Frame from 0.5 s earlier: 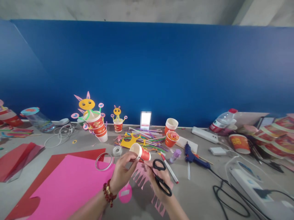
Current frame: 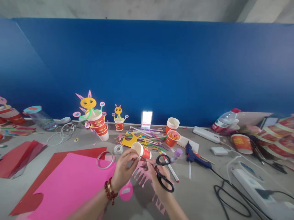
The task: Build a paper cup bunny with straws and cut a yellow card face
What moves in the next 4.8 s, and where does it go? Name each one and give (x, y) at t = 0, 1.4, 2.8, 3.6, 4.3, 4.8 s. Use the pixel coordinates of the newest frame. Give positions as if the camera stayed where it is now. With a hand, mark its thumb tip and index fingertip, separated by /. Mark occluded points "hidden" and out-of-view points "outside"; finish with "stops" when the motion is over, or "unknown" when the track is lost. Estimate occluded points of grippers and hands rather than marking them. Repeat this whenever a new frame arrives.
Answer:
red and white paper cup: (141, 152) (141, 152) (143, 163) (140, 156) (137, 155) (135, 153)
black-handled scissors: (158, 169) (157, 171) (166, 171) (163, 168) (164, 175) (153, 179)
left hand: (138, 158)/(139, 160) (139, 159)/(139, 163) (138, 158)/(139, 161) (141, 163)/(139, 148) (139, 159)/(136, 148) (137, 157)/(133, 147)
right hand: (149, 163)/(144, 162) (147, 164)/(144, 164) (155, 162)/(150, 158) (151, 162)/(152, 159) (150, 165)/(150, 159) (147, 168)/(142, 162)

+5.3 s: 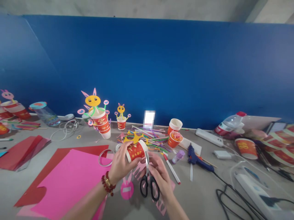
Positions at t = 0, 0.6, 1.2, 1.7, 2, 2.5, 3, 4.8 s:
red and white paper cup: (136, 151) (135, 150) (132, 147) (132, 147) (138, 154) (139, 158) (135, 168) (132, 160)
black-handled scissors: (148, 175) (143, 172) (142, 171) (150, 162) (160, 169) (162, 173) (158, 175) (159, 172)
left hand: (138, 156)/(133, 143) (136, 152)/(129, 141) (132, 149)/(126, 139) (132, 150)/(126, 139) (138, 159)/(133, 145) (140, 173)/(131, 146) (143, 181)/(136, 156) (140, 169)/(137, 151)
right hand: (148, 164)/(147, 154) (144, 162)/(142, 167) (146, 166)/(136, 167) (148, 167)/(144, 163) (152, 162)/(149, 167) (153, 162)/(149, 166) (150, 164)/(148, 171) (150, 164)/(147, 170)

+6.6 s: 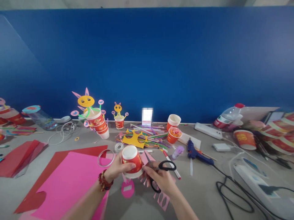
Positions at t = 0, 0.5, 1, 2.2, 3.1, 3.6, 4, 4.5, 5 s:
red and white paper cup: (132, 161) (130, 162) (131, 159) (131, 161) (128, 156) (131, 168) (131, 159) stops
black-handled scissors: (155, 170) (158, 169) hidden (157, 167) (160, 166) (158, 167) (159, 167) (163, 177) (161, 167)
left hand: (135, 165)/(138, 155) (138, 171)/(136, 154) (136, 165)/(137, 152) (139, 170)/(136, 155) (132, 162)/(134, 151) (142, 174)/(135, 157) (136, 166)/(137, 153) (133, 166)/(139, 154) (133, 167)/(135, 153)
right hand: (144, 166)/(144, 175) (150, 158)/(148, 171) unknown

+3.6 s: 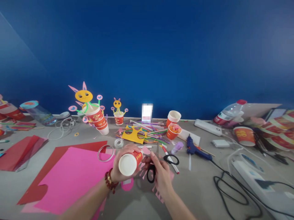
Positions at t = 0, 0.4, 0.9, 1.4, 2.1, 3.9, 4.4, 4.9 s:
red and white paper cup: (130, 163) (130, 154) (130, 156) (129, 155) (131, 157) (142, 166) (146, 161) (136, 144)
black-handled scissors: (157, 162) (158, 162) (161, 172) (160, 162) (158, 164) hidden (170, 167) (163, 176)
left hand: (141, 169)/(134, 152) (135, 161)/(136, 149) (132, 161)/(138, 150) (132, 162)/(135, 149) (131, 162)/(138, 151) (143, 154)/(150, 159) (148, 170)/(144, 149) (134, 140)/(142, 141)
right hand: (150, 153)/(145, 162) (149, 155)/(146, 169) (147, 168)/(148, 178) (145, 159)/(146, 156) (144, 163)/(144, 167) unknown

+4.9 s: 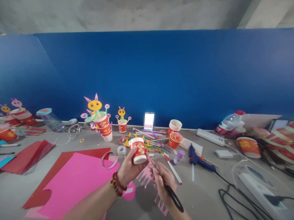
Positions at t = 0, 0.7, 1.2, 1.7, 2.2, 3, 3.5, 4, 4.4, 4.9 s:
red and white paper cup: (138, 151) (138, 152) (139, 153) (140, 153) (145, 151) stops
black-handled scissors: (164, 183) (159, 185) (159, 184) (160, 181) (162, 178) (164, 177) (163, 176) (162, 177) (162, 178) (164, 173)
right hand: (154, 169)/(149, 174) (147, 168)/(147, 182) (147, 168)/(146, 182) (149, 165)/(147, 180) (152, 163)/(151, 177) (153, 163)/(153, 175) (154, 163)/(154, 175) (154, 164)/(151, 171) (152, 165)/(149, 174) (155, 160)/(151, 172)

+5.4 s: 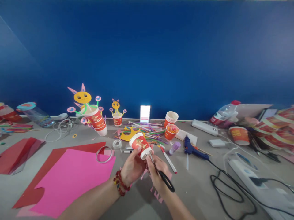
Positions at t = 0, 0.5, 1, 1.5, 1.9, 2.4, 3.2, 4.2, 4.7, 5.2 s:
left hand: (142, 147)/(150, 146) (142, 149)/(149, 155) (140, 146)/(147, 144) (141, 147)/(146, 145) (141, 146)/(147, 144) (143, 147)/(149, 146) (142, 148)/(149, 147) (143, 147)/(149, 146) (143, 147)/(152, 151) (143, 143)/(149, 150)

